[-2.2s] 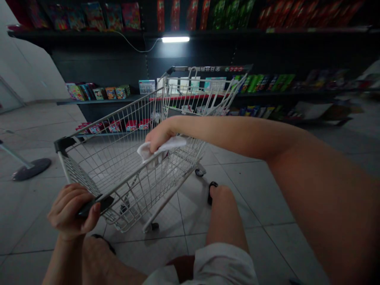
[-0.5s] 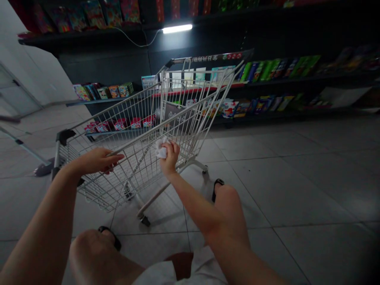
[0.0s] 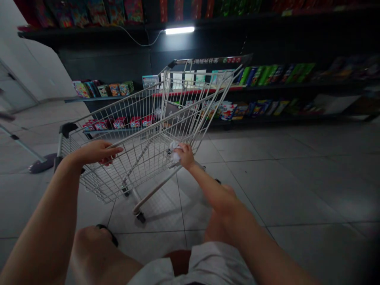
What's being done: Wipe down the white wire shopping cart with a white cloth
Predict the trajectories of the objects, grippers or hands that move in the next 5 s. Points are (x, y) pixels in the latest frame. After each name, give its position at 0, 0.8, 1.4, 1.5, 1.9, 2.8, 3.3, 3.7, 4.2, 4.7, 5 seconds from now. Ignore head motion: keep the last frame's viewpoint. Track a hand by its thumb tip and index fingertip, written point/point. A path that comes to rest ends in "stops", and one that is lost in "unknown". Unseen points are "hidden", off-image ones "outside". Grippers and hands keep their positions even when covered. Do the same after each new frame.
white wire shopping cart: (148, 136) (149, 136) (147, 138) (149, 133) (142, 148) (130, 159) (135, 155) (139, 147) (142, 143) (145, 147) (145, 141)
white cloth: (175, 153) (140, 177) (137, 183) (139, 154) (128, 144) (136, 164) (157, 157) (172, 129) (186, 114) (145, 119) (171, 128)
left hand: (122, 150)/(114, 159) (128, 149)/(119, 159) (128, 145)/(119, 162) (131, 151)/(119, 162) (101, 172)/(84, 181) (90, 182)/(88, 199) (88, 182)/(86, 195) (78, 178)/(76, 187) (59, 164)/(62, 172) (146, 136)/(138, 140) (142, 138)/(131, 146)
right hand: (177, 154)/(173, 151) (137, 179)/(137, 173) (144, 183)/(139, 182) (143, 156)/(137, 147) (129, 144)/(132, 142) (119, 123)/(125, 136) (157, 98)/(157, 115) (155, 128)/(163, 127) (172, 115)/(183, 115) (146, 119)/(147, 120) (176, 135)/(173, 135)

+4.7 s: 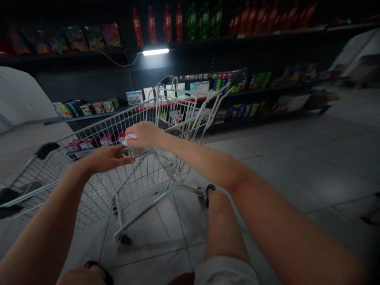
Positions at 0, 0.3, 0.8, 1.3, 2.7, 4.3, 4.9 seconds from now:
white wire shopping cart: (131, 168) (131, 161) (133, 163) (137, 158) (137, 158) (127, 163) (128, 161)
white cloth: (128, 139) (156, 145) (171, 151) (195, 129) (222, 82) (190, 144) (193, 128)
left hand: (130, 157)/(123, 161) (127, 159)/(116, 168) (127, 160)/(116, 169) (130, 156)/(119, 166) (128, 153)/(118, 161) (109, 158)/(106, 163) (104, 160)/(101, 164)
right hand: (129, 140)/(130, 140) (161, 152)/(158, 152) (175, 158)/(170, 148) (195, 138)/(191, 127) (219, 96)/(218, 84) (194, 143)/(190, 141) unknown

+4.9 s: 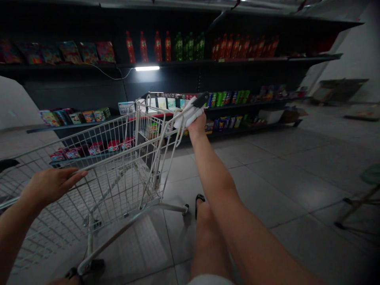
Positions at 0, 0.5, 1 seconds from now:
white wire shopping cart: (110, 174) (112, 168) (92, 172)
white cloth: (174, 142) (175, 127) (108, 134)
left hand: (83, 173)/(81, 178) (93, 158)/(94, 144) (92, 153)/(98, 164)

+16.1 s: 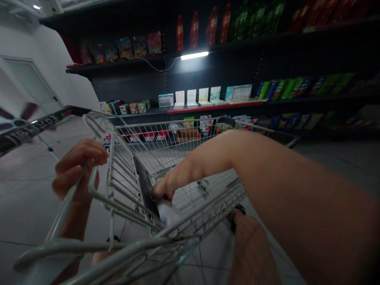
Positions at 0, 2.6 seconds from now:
white wire shopping cart: (169, 182) (183, 167)
left hand: (102, 169)/(88, 178) (146, 156)/(129, 154)

